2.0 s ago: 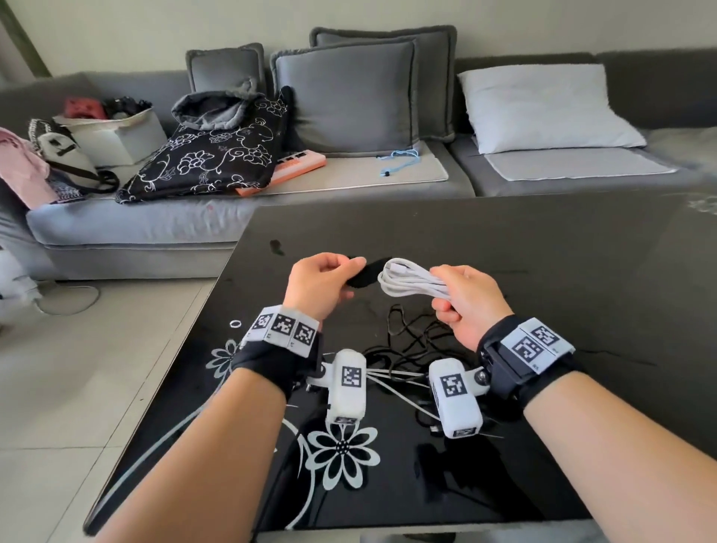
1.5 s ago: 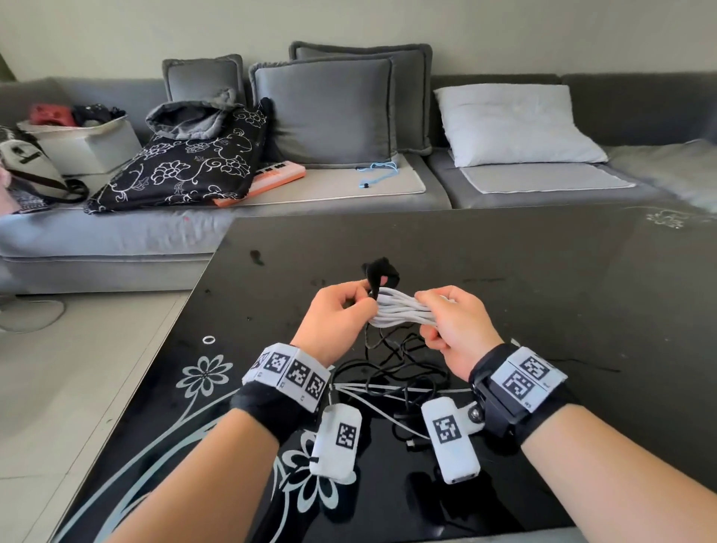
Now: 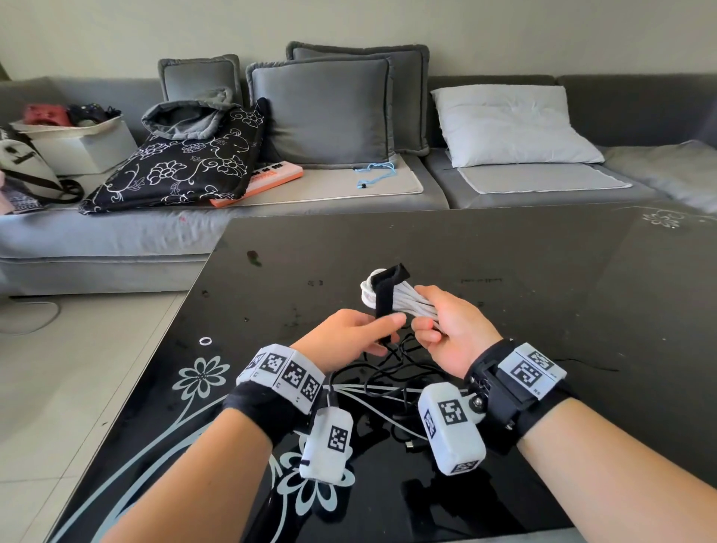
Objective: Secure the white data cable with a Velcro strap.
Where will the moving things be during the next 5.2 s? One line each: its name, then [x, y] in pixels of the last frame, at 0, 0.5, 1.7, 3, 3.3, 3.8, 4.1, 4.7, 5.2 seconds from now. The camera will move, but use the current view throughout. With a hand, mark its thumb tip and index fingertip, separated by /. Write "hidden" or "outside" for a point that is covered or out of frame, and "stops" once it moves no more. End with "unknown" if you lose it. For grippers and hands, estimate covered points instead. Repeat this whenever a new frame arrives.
white data cable: [403, 297] [402, 298] [392, 306] [393, 306] [395, 306] [392, 308] [397, 303] [375, 316] [369, 324]
black Velcro strap: [387, 288] [397, 290] [387, 306] [377, 307] [382, 304] [378, 304] [381, 301] [376, 304] [364, 300]
left hand: [405, 309]/[404, 335] [390, 294]/[378, 273] [393, 296]/[382, 295] [378, 288]/[388, 284] [384, 287]/[395, 275] [380, 282]/[390, 278] [384, 276]/[392, 269] [356, 268]/[370, 272] [319, 263]/[327, 267]
right hand: [415, 292]/[413, 296] [412, 287]/[410, 293] [402, 286]/[399, 297] [391, 289]/[395, 293] [396, 289]/[397, 291] [397, 290]/[390, 292] [392, 279]/[391, 288] [382, 295]/[379, 296] [374, 308]/[372, 306]

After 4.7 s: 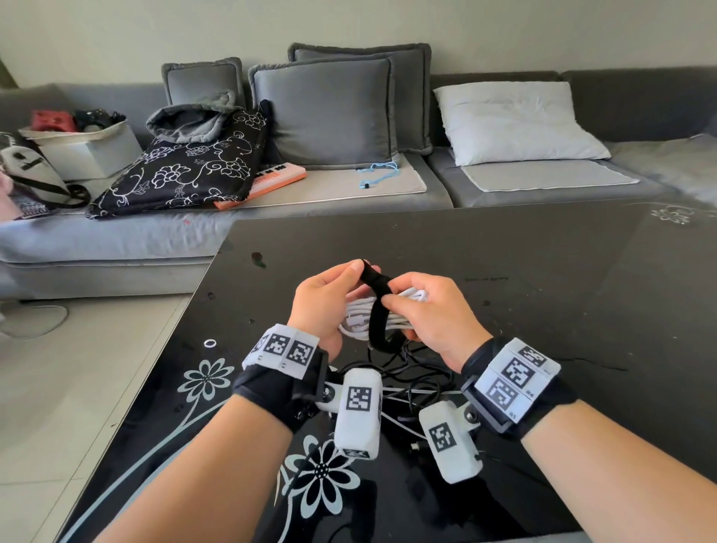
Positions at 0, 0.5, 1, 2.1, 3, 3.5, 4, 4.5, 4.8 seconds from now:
white data cable: [379, 317] [372, 325] [388, 299] [399, 296] [379, 258] [392, 274] [403, 314] [400, 307] [389, 298]
black Velcro strap: [379, 305] [367, 300] [391, 298] [395, 307] [367, 282] [380, 279] [387, 310] [388, 299] [378, 284]
left hand: [358, 268]/[373, 272] [322, 264]/[329, 267] [305, 258]/[312, 260] [399, 290]/[410, 258] [366, 251]/[369, 239] [375, 263]/[384, 258] [390, 298]/[397, 301] [387, 290]/[388, 293] [372, 278]/[371, 285]
right hand: [385, 296]/[382, 296] [377, 308]/[375, 306] [398, 282]/[394, 283] [400, 278]/[404, 282] [373, 306]/[376, 287] [396, 285]/[382, 279] [401, 293]/[400, 282] [398, 276]/[403, 262] [389, 274]/[393, 250]

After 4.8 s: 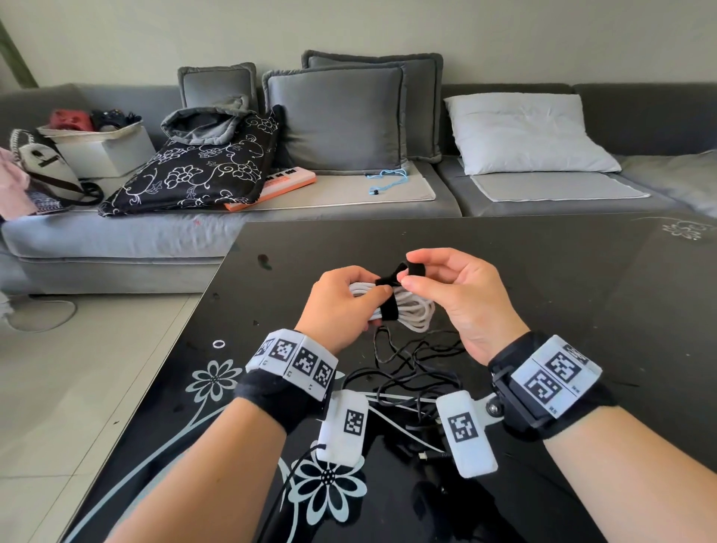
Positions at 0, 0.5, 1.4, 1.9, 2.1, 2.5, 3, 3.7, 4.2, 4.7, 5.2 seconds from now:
white data cable: [401, 306] [371, 268] [397, 294] [408, 306] [399, 290] [382, 275] [394, 270] [421, 346] [397, 317] [395, 305] [400, 297]
black Velcro strap: [391, 291] [371, 276] [381, 295] [392, 308] [385, 312] [368, 300] [381, 282] [412, 327] [386, 308] [386, 300] [393, 298]
left hand: [385, 284]/[383, 291] [348, 265]/[350, 270] [378, 275]/[384, 286] [387, 285]/[401, 296] [378, 277]/[391, 283] [361, 264]/[366, 272] [366, 256]/[378, 264] [410, 317]/[404, 315] [377, 292]/[387, 299] [375, 287]/[383, 295] [401, 277]/[393, 288]
right hand: [403, 281]/[408, 258] [386, 291]/[390, 265] [396, 307]/[386, 307] [412, 293]/[404, 285] [410, 297]/[391, 286] [379, 331]/[371, 322] [383, 311]/[380, 307] [411, 304]/[411, 294] [393, 304]/[396, 298] [385, 309]/[393, 298] [387, 313]/[392, 280]

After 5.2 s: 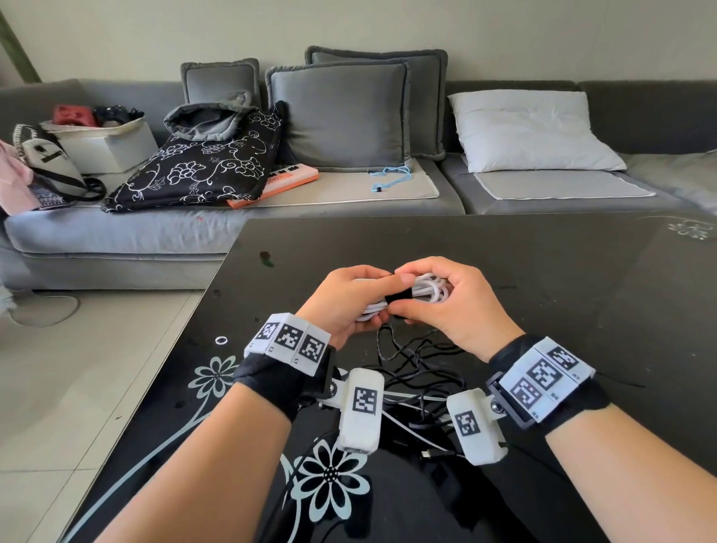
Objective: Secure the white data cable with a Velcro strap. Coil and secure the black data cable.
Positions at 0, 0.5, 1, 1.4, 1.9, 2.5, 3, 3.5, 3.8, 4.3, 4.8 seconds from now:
white data cable: [406, 294] [397, 300] [409, 273] [411, 266] [403, 280] [405, 299] stops
black Velcro strap: [398, 296] [387, 305] [409, 275] [411, 268] [404, 283] [405, 298] stops
black data cable: [414, 367] [414, 367] [414, 367] [414, 367] [414, 367] [414, 367] [414, 367] [414, 367] [414, 367] [414, 367] [366, 404]
left hand: [406, 274]/[397, 285] [393, 282]/[391, 291] [374, 262]/[370, 261] [379, 256]/[382, 262] [377, 281]/[378, 279] [363, 292]/[367, 283] [349, 291]/[352, 290] [337, 313]/[339, 312] [347, 312]/[351, 311] [356, 331]/[358, 328] [352, 345]/[363, 328]
right hand: [392, 311]/[397, 277] [403, 314]/[401, 279] [427, 284]/[440, 261] [428, 270]/[438, 255] [424, 290]/[428, 274] [434, 283]/[439, 270] [468, 272]/[470, 264] [451, 294]/[451, 290] [435, 303]/[431, 298] [376, 331]/[375, 326] [373, 363]/[362, 349]

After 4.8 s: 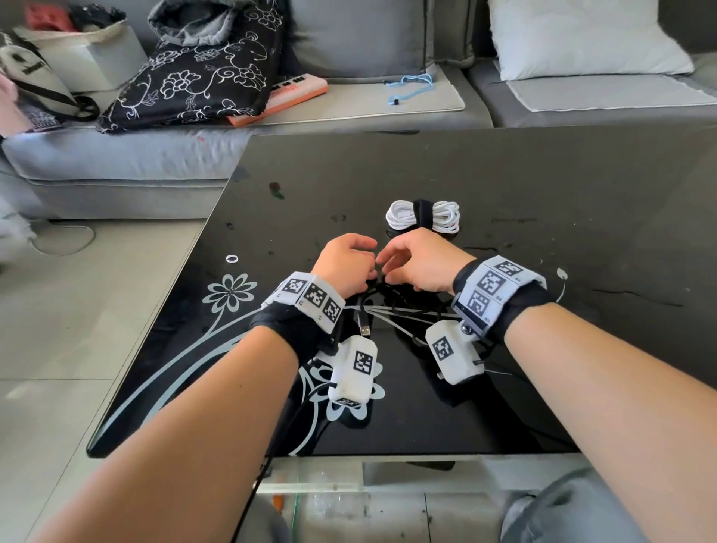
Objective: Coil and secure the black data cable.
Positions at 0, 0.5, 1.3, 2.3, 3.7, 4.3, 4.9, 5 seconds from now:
black data cable: [387, 293] [385, 283] [418, 227] [420, 241] [399, 237] [413, 230] [373, 219] [374, 226]
left hand: [366, 261]/[378, 245] [380, 263]/[389, 254] [391, 177]/[411, 180] [405, 197]/[429, 201] [365, 181]/[374, 198] [409, 195]/[420, 209] [334, 178]/[345, 185] [337, 180]/[348, 189]
right hand: [388, 280]/[377, 267] [393, 284]/[386, 270] [422, 196]/[420, 196] [425, 215]/[419, 215] [400, 242]/[396, 242] [412, 229]/[406, 220] [412, 231]/[410, 240] [413, 236]/[414, 241]

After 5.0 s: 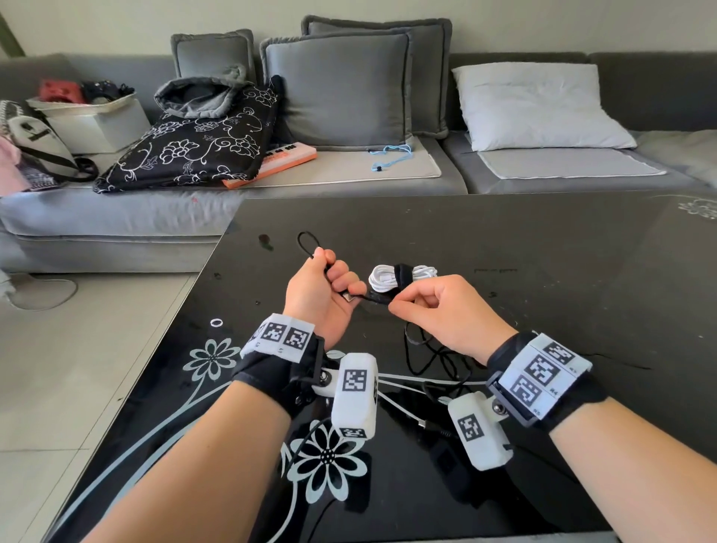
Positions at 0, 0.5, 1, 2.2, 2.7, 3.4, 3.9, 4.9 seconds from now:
black data cable: [356, 294] [361, 310] [390, 316] [402, 312] [409, 306] [409, 312] [379, 298] [375, 285]
left hand: [321, 252]/[331, 262] [328, 255]/[336, 265] [373, 284]/[381, 296] [410, 287]/[413, 324] [413, 285]/[424, 312] [417, 285]/[424, 322] [386, 269]/[391, 289] [364, 258]/[380, 276]
right hand: [392, 306]/[393, 310] [395, 312]/[403, 315] [403, 297]/[398, 294] [421, 272]/[418, 280] [421, 270]/[418, 279] [413, 280]/[411, 295] [424, 272]/[424, 275] [400, 287]/[386, 282]

